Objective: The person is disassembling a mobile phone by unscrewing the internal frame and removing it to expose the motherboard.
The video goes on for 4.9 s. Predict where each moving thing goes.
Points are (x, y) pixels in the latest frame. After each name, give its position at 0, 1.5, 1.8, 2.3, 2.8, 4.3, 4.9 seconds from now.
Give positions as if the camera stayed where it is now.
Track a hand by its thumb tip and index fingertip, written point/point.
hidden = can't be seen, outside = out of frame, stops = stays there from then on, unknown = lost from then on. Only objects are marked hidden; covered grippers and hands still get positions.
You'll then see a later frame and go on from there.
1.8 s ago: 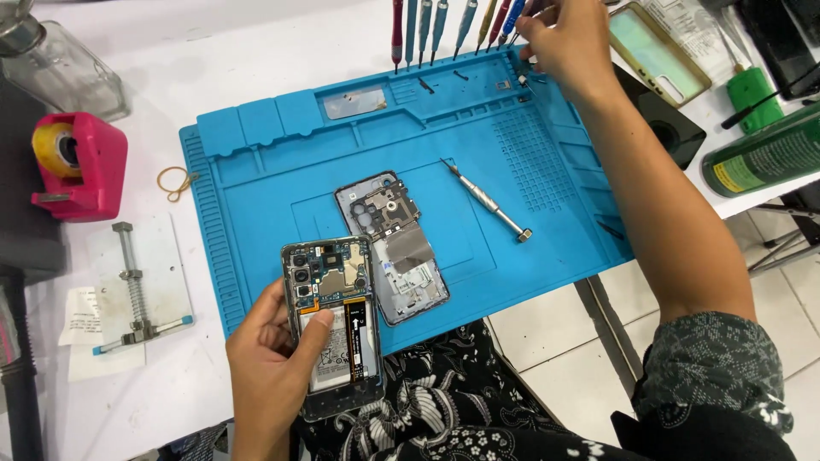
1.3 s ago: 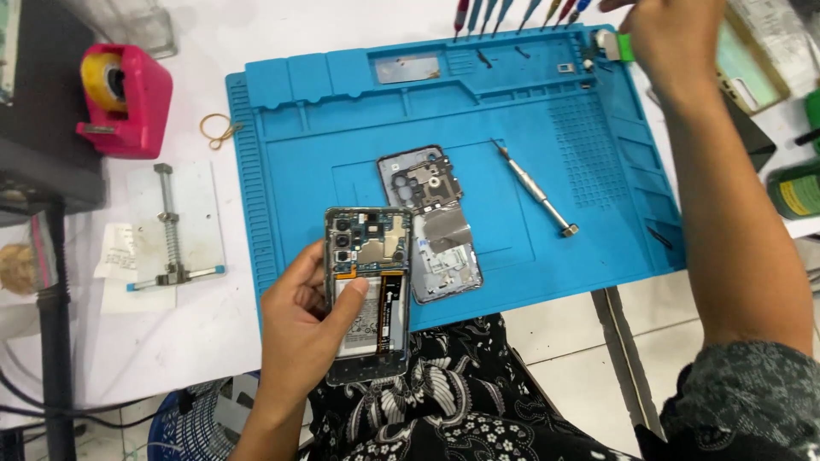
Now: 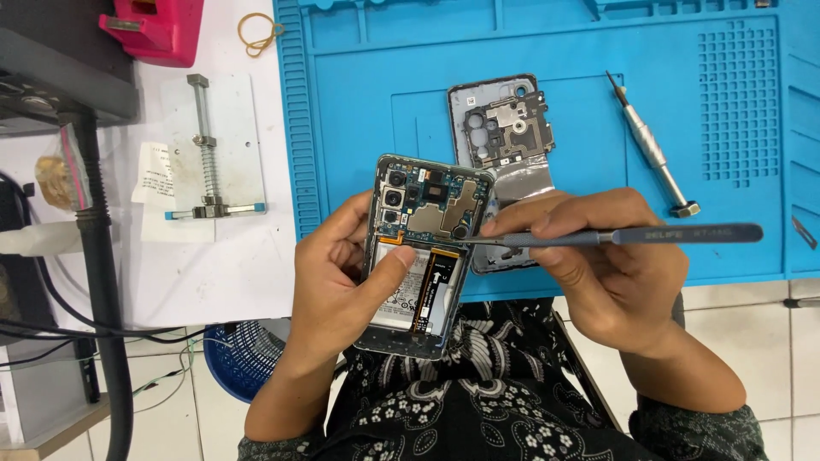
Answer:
opened phone body with battery: (420, 257) (418, 263) (418, 264) (419, 264) (420, 267) (433, 289) (432, 285)
blue-grey tweezers: (612, 237) (580, 217) (636, 232) (596, 264) (572, 233) (566, 134) (510, 121)
phone motherboard with cameras: (432, 205) (431, 213) (431, 214) (434, 214) (434, 218) (459, 248) (462, 252)
left hand: (413, 248)/(398, 187) (416, 253)/(406, 198) (416, 252)/(405, 202) (417, 253)/(408, 205) (421, 259)/(410, 205) (444, 281)/(446, 242) (444, 287)/(440, 257)
right hand: (544, 246)/(547, 230) (542, 233)/(545, 217) (578, 241)/(590, 224) (534, 265)/(541, 247) (534, 247)/(538, 230) (500, 182)/(518, 144) (456, 186)/(476, 136)

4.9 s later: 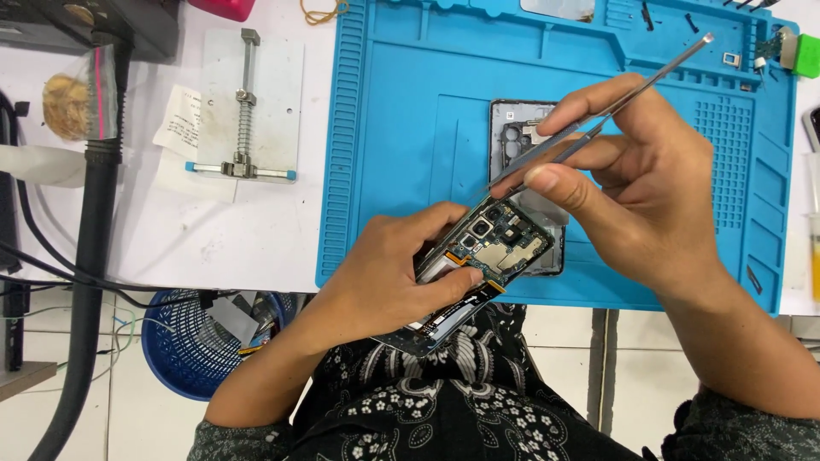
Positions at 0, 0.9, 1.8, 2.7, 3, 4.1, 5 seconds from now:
blue-grey tweezers: (596, 122) (607, 96) (666, 104) (510, 322) (523, 323) (581, 313) (553, 311)
phone motherboard with cameras: (500, 242) (502, 244) (505, 242) (499, 221) (496, 222) stops
left hand: (479, 272)/(475, 245) (483, 273)/(485, 241) (487, 275)/(487, 239) (483, 253)/(471, 232) (475, 257)/(467, 224) (478, 253)/(467, 215) (480, 254)/(467, 216)
right hand: (534, 172)/(555, 132) (545, 152)/(558, 109) (617, 147)/(633, 104) (497, 292)/(482, 245) (484, 311)/(466, 254) (530, 256)/(543, 244) (540, 252)/(527, 243)

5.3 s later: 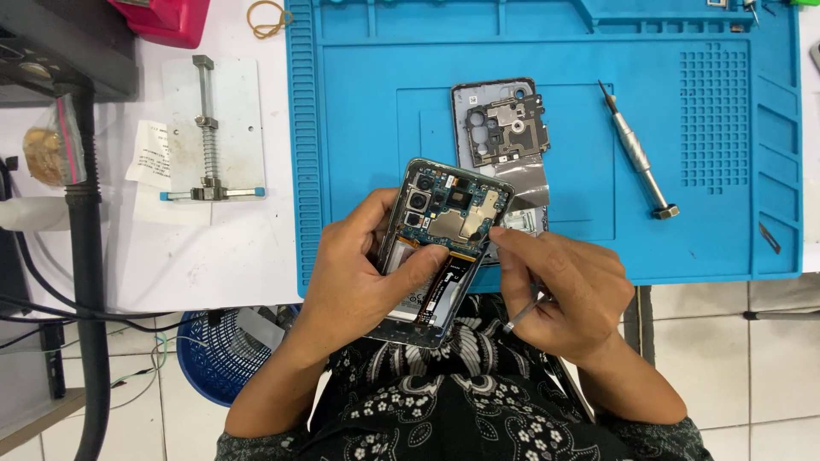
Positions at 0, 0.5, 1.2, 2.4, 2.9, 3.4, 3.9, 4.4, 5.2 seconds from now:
opened phone body with battery: (437, 252) (440, 253) (441, 259) (434, 259) (435, 263) (433, 263) (431, 258) (431, 253) (404, 229)
blue-grey tweezers: (529, 309) (507, 296) (504, 292) (497, 309) (507, 312) (520, 324) (514, 335) (545, 344) (576, 306)
phone motherboard with cameras: (454, 210) (459, 213) (459, 220) (451, 225) (454, 229) (450, 246) (456, 252) (495, 255) (550, 211)
left hand: (443, 249)/(433, 215) (445, 250)/(435, 210) (445, 254)/(440, 204) (436, 256)/(434, 210) (437, 262)/(436, 215) (428, 274)/(433, 214) (438, 271)/(432, 214) (437, 246)/(429, 204) (410, 213)/(388, 152)
right hand: (506, 244)/(497, 234) (470, 261)/(479, 220) (464, 253)/(471, 208) (451, 263)/(464, 216) (453, 266)/(467, 219) (450, 281)/(462, 231) (458, 288)/(467, 241) (493, 285)/(507, 250) (533, 238)/(564, 212)

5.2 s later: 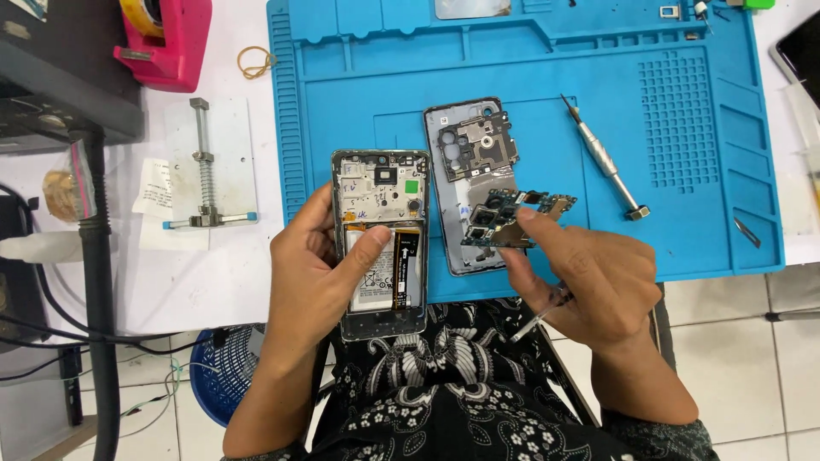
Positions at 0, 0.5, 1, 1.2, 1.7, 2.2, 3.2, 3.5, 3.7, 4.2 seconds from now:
opened phone body with battery: (382, 243) (385, 243) (384, 246) (382, 245) (380, 246) (383, 252) (417, 299) (425, 305) (425, 302) (414, 282)
blue-grey tweezers: (548, 309) (544, 308) (536, 223) (527, 223) (526, 219) (546, 265) (486, 282) (539, 250) (548, 255) (589, 302)
phone motherboard with cameras: (515, 219) (514, 218) (496, 182) (488, 183) (492, 186) (483, 186) stops
left hand: (385, 228)/(365, 174) (389, 231)/(366, 179) (388, 233)/(369, 185) (385, 234)/(369, 184) (383, 238)/(365, 181) (385, 246)/(370, 189) (426, 294)/(421, 234) (428, 300)/(424, 236) (429, 295)/(425, 232) (418, 275)/(408, 215)
right hand: (507, 246)/(529, 219) (510, 239)/(527, 213) (511, 213)/(503, 186) (510, 215)/(495, 188) (526, 212)/(498, 179) (503, 204)/(508, 198) (523, 220)/(479, 218) (496, 224)/(493, 242) (498, 239)/(497, 247) (536, 281)/(534, 298)

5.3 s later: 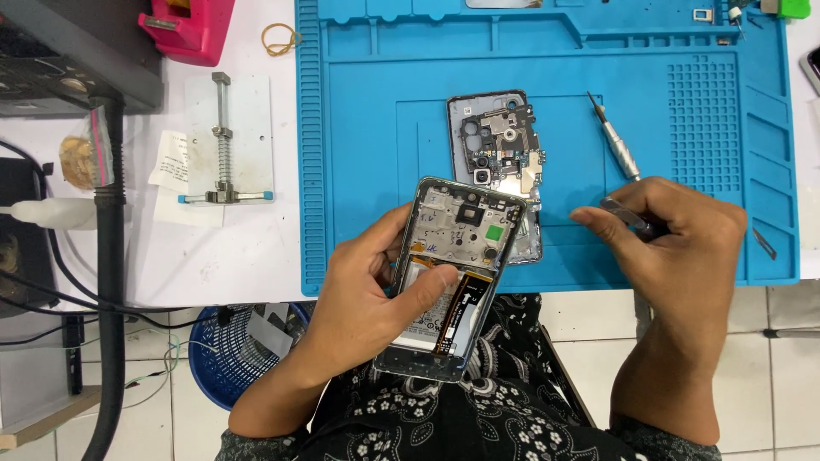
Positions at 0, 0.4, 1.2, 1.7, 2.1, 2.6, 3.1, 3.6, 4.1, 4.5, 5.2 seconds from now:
opened phone body with battery: (448, 278) (462, 282) (461, 287) (460, 288) (461, 291) (469, 292) (472, 292) (461, 224) (486, 190) (489, 196) (477, 159)
blue-grey tweezers: (634, 220) (537, 252) (483, 264) (539, 277) (706, 261) (684, 253) (610, 231) (580, 250) (588, 229) (597, 234) (620, 268)
left hand: (451, 270)/(447, 209) (474, 269)/(469, 211) (475, 277)/(472, 223) (471, 279)/(468, 223) (465, 281)/(463, 223) (468, 286)/(463, 220) (472, 285)/(469, 225) (467, 230)/(451, 168) (465, 230)/(465, 170) (471, 231)/(472, 188) (462, 202)/(457, 151)
right hand: (573, 207)/(614, 224) (501, 214)/(505, 200) (521, 204)/(511, 210) (528, 220)/(521, 216) (643, 199)/(653, 241) (598, 212)/(611, 187) (548, 204)/(535, 217) (512, 252)/(507, 224) (523, 224)/(516, 222) (515, 214)/(525, 175) (536, 264)/(513, 230)

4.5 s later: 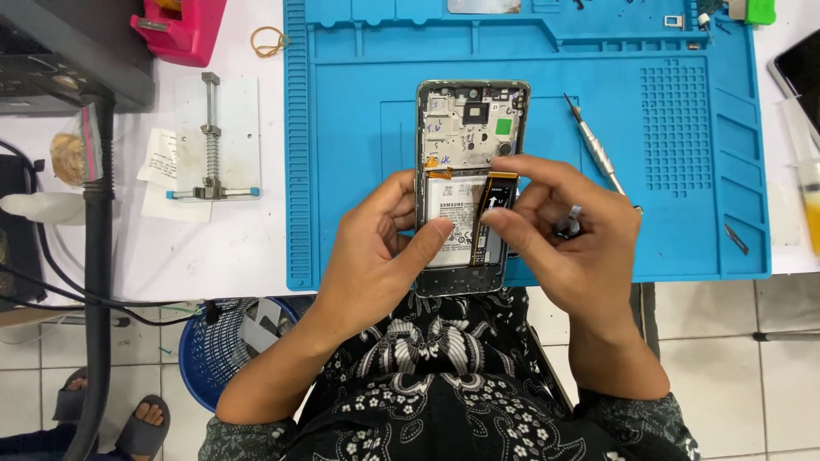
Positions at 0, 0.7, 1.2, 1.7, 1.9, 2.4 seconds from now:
opened phone body with battery: (468, 188) (454, 151) (455, 152) (454, 153) (451, 160) (439, 172)
blue-grey tweezers: (570, 224) (589, 253) (592, 258) (585, 248) (574, 240) (577, 227)
left hand: (449, 221)/(452, 181) (439, 191)/(436, 144) (438, 195)/(435, 145) (437, 194)/(432, 141) (435, 194)/(432, 143) (423, 198)/(421, 152)
right hand: (493, 206)/(502, 168) (511, 251)/(489, 220) (509, 254)/(490, 222) (501, 244)/(482, 214) (495, 237)/(477, 206) (510, 216)/(479, 185)

